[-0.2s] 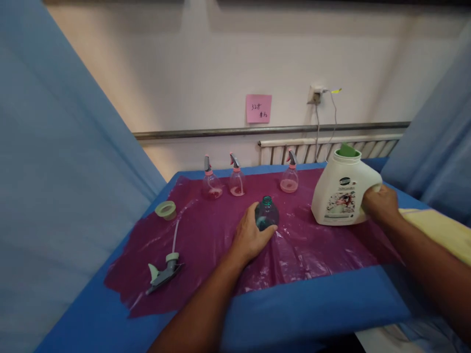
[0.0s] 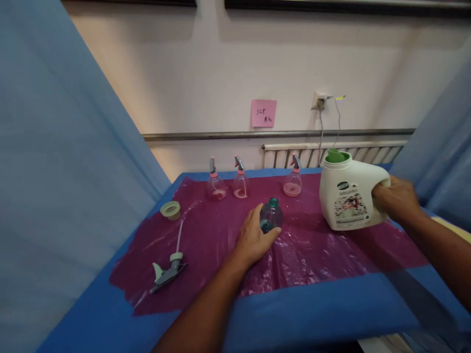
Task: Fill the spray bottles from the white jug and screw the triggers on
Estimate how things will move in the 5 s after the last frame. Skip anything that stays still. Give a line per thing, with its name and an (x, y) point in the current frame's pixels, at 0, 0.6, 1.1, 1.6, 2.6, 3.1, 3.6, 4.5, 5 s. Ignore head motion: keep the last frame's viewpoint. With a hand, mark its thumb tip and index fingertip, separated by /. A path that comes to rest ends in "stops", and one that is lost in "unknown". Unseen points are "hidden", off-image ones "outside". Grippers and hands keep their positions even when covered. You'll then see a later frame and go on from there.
right hand: (369, 186)/(366, 186) (363, 180)/(365, 182) (354, 179)/(358, 178) (353, 176)/(362, 175) (353, 170)/(365, 169) (353, 169)/(363, 167) (354, 168)/(360, 165) stops

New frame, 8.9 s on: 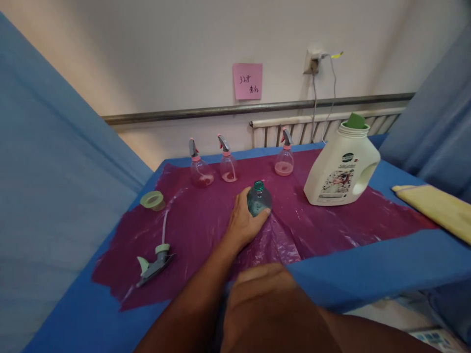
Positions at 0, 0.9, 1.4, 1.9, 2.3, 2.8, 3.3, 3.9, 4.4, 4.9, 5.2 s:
grey and pale green spray trigger: (155, 267) (155, 267) (154, 273) (179, 173) (274, 116) (269, 115) (256, 174) (259, 174) stops
left hand: (266, 211)/(253, 189) (275, 217)/(258, 193) (273, 216)/(257, 192) unknown

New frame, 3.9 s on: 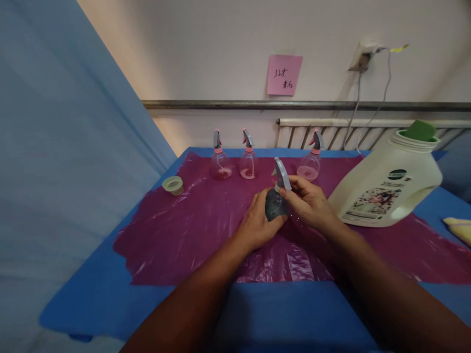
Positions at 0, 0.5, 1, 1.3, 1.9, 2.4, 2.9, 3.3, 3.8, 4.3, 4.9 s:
teal spray bottle: (277, 205) (276, 204) (276, 203) (275, 204) (275, 204) (275, 204) (276, 204) (275, 206) (288, 176) (284, 168) (285, 165)
grey and pale green spray trigger: (281, 175) (283, 175) (282, 174) (282, 174) (283, 174) (283, 175) (283, 175) (283, 177) (295, 141) (292, 141) (289, 139)
left hand: (283, 217)/(275, 191) (284, 216)/(275, 192) (285, 217)/(275, 191) (285, 216)/(275, 192) (286, 216)/(273, 189) (286, 216)/(273, 189) (287, 216)/(274, 190) (287, 217)/(273, 191) (273, 201)/(259, 181) (275, 208)/(268, 187) (277, 210)/(272, 191)
right hand: (279, 192)/(277, 184) (274, 191)/(283, 180) (282, 190)/(284, 170) (274, 190)/(285, 170) (279, 191)/(288, 169) (279, 193)/(289, 169) (282, 191)/(289, 172) (275, 194)/(282, 183) (288, 155)/(292, 154) (288, 151)/(290, 148) (248, 149)/(255, 136)

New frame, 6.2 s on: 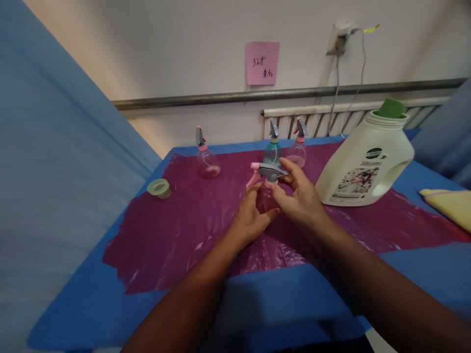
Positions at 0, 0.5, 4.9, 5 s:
white jug with green spout: (366, 160) (366, 160) (374, 169) (371, 169)
grey and pink spray trigger: (268, 173) (269, 170) (166, 239) (166, 239)
right hand: (269, 187)/(277, 159) (268, 188)/(281, 157) (401, 155)/(399, 154) (401, 153)/(400, 152)

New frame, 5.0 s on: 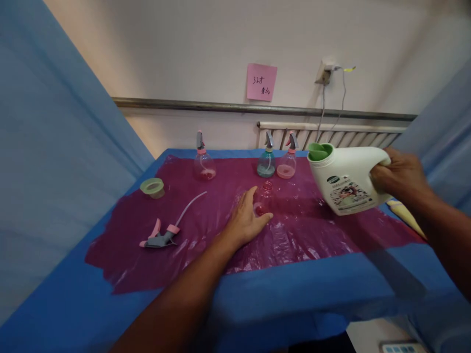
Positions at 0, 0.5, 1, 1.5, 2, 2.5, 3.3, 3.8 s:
right hand: (372, 169)/(371, 168) (355, 161)/(357, 159) (355, 157)/(362, 155) (357, 154)/(365, 151) (357, 151)/(369, 150) (358, 150)/(368, 149) stops

